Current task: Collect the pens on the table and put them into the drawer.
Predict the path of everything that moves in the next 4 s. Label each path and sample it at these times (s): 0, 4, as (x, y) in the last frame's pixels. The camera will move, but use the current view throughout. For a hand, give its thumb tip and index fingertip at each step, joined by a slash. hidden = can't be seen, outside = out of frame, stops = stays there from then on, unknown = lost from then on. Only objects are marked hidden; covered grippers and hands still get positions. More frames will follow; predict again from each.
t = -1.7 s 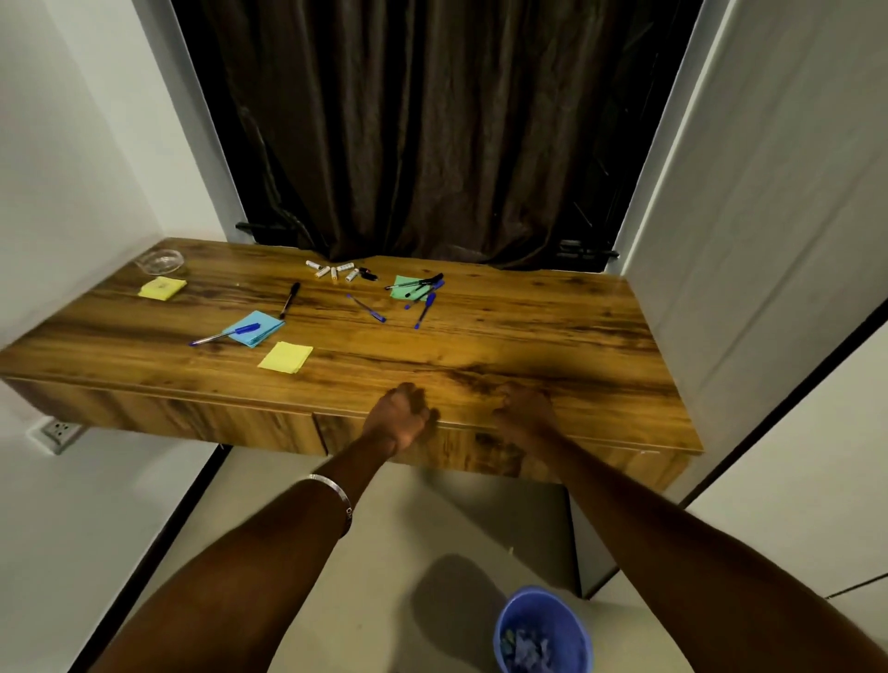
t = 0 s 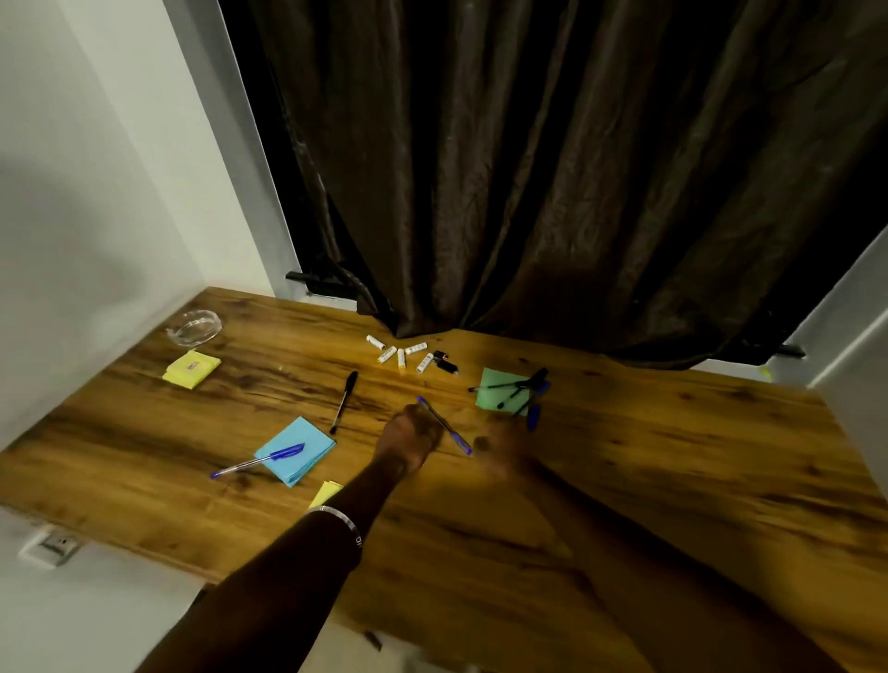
blue-capped pen: (531, 423) (428, 402)
blue-capped pen: (523, 387) (425, 401)
blue-capped pen: (444, 426) (423, 401)
black-capped pen: (527, 400) (483, 370)
left hand: (434, 426)/(427, 421) (431, 386)/(438, 382)
right hand: (476, 440)/(487, 426) (468, 382)/(485, 398)

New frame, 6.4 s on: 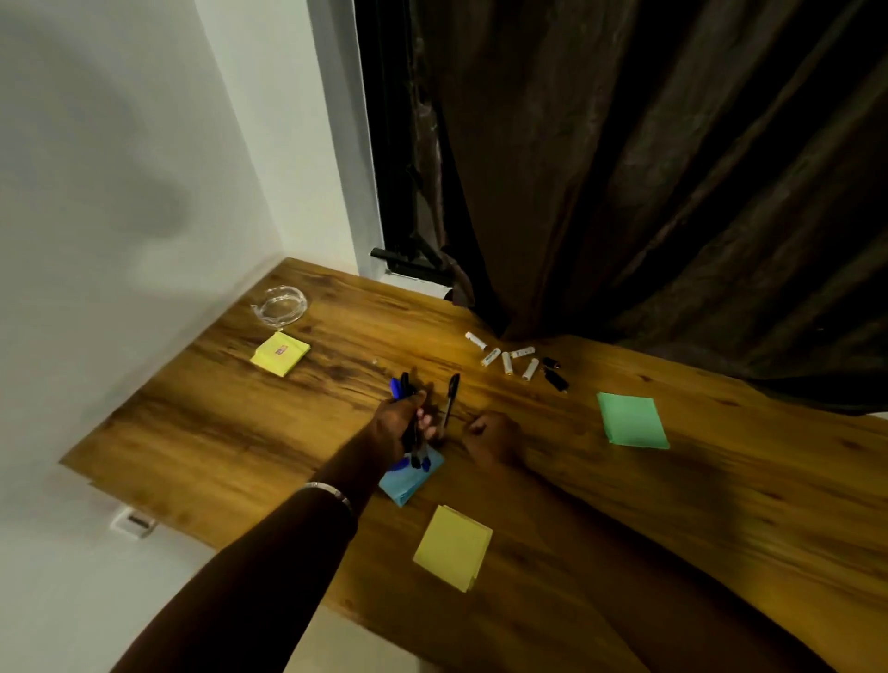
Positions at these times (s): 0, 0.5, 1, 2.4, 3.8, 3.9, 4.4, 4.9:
blue-capped pen: (379, 469) (379, 469) (379, 469) (379, 469) (316, 463) (289, 454) (269, 485) hidden
black-capped pen: (450, 401) (450, 401) (434, 397) (360, 467) hidden hidden hidden hidden
left hand: (425, 396)/(422, 411) (397, 404)/(402, 408) (391, 392)/(396, 399) (369, 453)/(378, 464) (291, 437)/(293, 459) (294, 435)/(297, 457) (299, 445)/(288, 460) (284, 470)/(274, 487)

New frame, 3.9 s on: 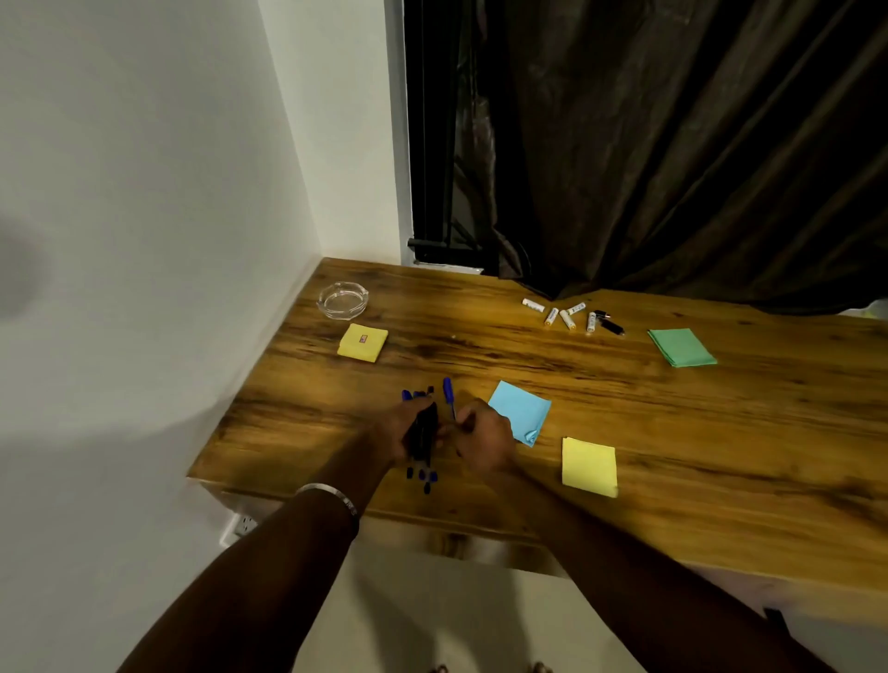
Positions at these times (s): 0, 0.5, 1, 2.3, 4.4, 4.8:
blue-capped pen: (451, 409) (436, 442) hidden hidden hidden hidden
left hand: (436, 399)/(445, 417) (439, 408)/(440, 420) (441, 428)/(444, 441) (377, 592)/(387, 606) unknown
right hand: (453, 430)/(455, 425) (461, 422)/(460, 429) (474, 460)/(469, 470) (493, 609)/(486, 613) unknown

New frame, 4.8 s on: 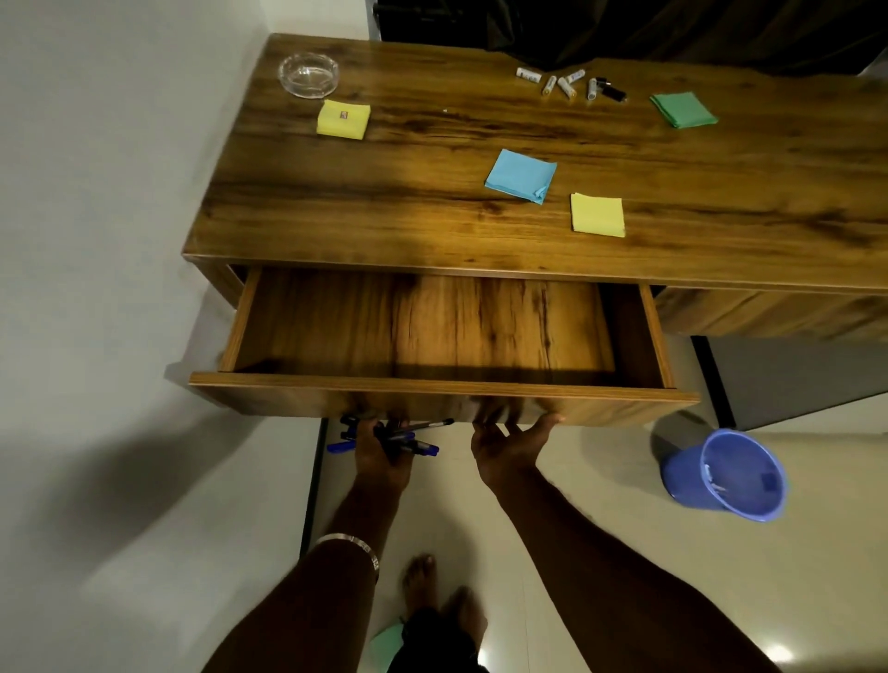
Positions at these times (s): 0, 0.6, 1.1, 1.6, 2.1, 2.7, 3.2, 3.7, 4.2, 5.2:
wooden drawer: hidden (445, 380) (447, 399) (462, 387) stops
blue-capped pen: hidden hidden hidden hidden hidden hidden hidden (321, 350) (307, 401) (308, 413)

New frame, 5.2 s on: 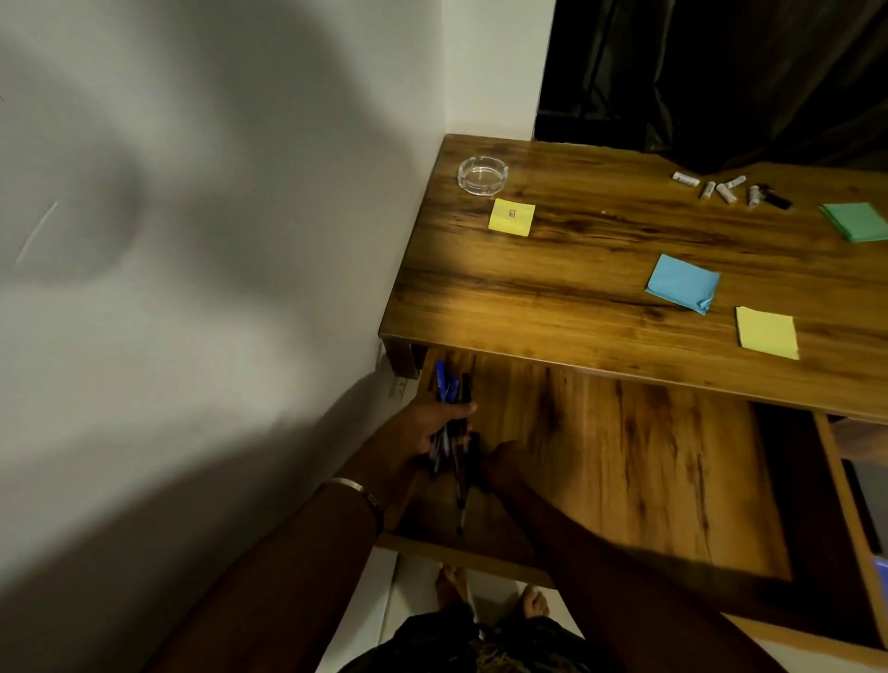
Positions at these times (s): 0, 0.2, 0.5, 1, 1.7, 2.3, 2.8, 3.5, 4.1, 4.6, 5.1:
black-capped pen: hidden (483, 419) (511, 441) (521, 487) (518, 500) stops
black-capped pen: hidden hidden hidden hidden (513, 461) (568, 495) (555, 505) (563, 508) stops
blue-capped pen: hidden hidden hidden hidden hidden hidden hidden (572, 432) (608, 504) (611, 517) (615, 522)
left hand: (478, 410)/(472, 404) (500, 411)/(484, 408) (516, 435)/(508, 429) (506, 424)/(495, 429) (517, 407)/(512, 415) (513, 381)/(511, 397) (528, 404)/(511, 422) (560, 438)/(572, 432) (553, 439)/(557, 433) (558, 440)/(564, 437) (556, 430)/(563, 434)
right hand: (475, 446)/(482, 464) (493, 408)/(483, 422) (514, 415)/(503, 429) (524, 444)/(525, 471) (512, 433)/(503, 439) (562, 488)/(561, 492) (535, 499)/(560, 485) (567, 419)/(563, 428) (612, 471)/(619, 473) (601, 477)/(618, 478) (573, 420)/(573, 426)

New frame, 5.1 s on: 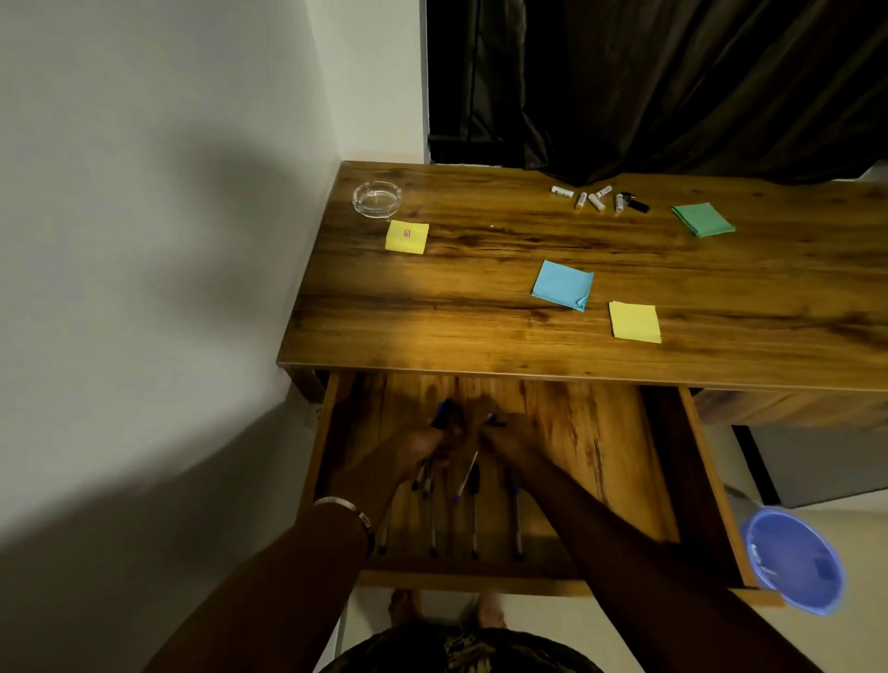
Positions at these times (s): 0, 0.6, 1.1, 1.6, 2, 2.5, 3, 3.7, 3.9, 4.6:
blue-capped pen: (475, 455) (494, 489) (487, 497) stops
blue-capped pen: hidden hidden (427, 449) (456, 469) (437, 479) stops
black-capped pen: hidden (404, 446) (410, 445) (385, 444) (388, 455) (406, 471) (412, 481) stops
left hand: (457, 436)/(462, 438) (431, 435)/(427, 435) (439, 436)/(443, 429) (408, 415)/(411, 426) (406, 434)/(409, 432) (408, 442)/(405, 453) (403, 445)/(405, 458) (422, 433)/(425, 427) (453, 418)/(450, 414) (577, 382)/(573, 378)
right hand: (475, 424)/(476, 430) (492, 446)/(506, 439) (430, 417)/(430, 426) (447, 440)/(455, 447) (452, 440)/(459, 442) (474, 448)/(478, 447) (483, 448)/(487, 458) (500, 442)/(504, 447) (514, 445)/(521, 442) (645, 401)/(649, 399)

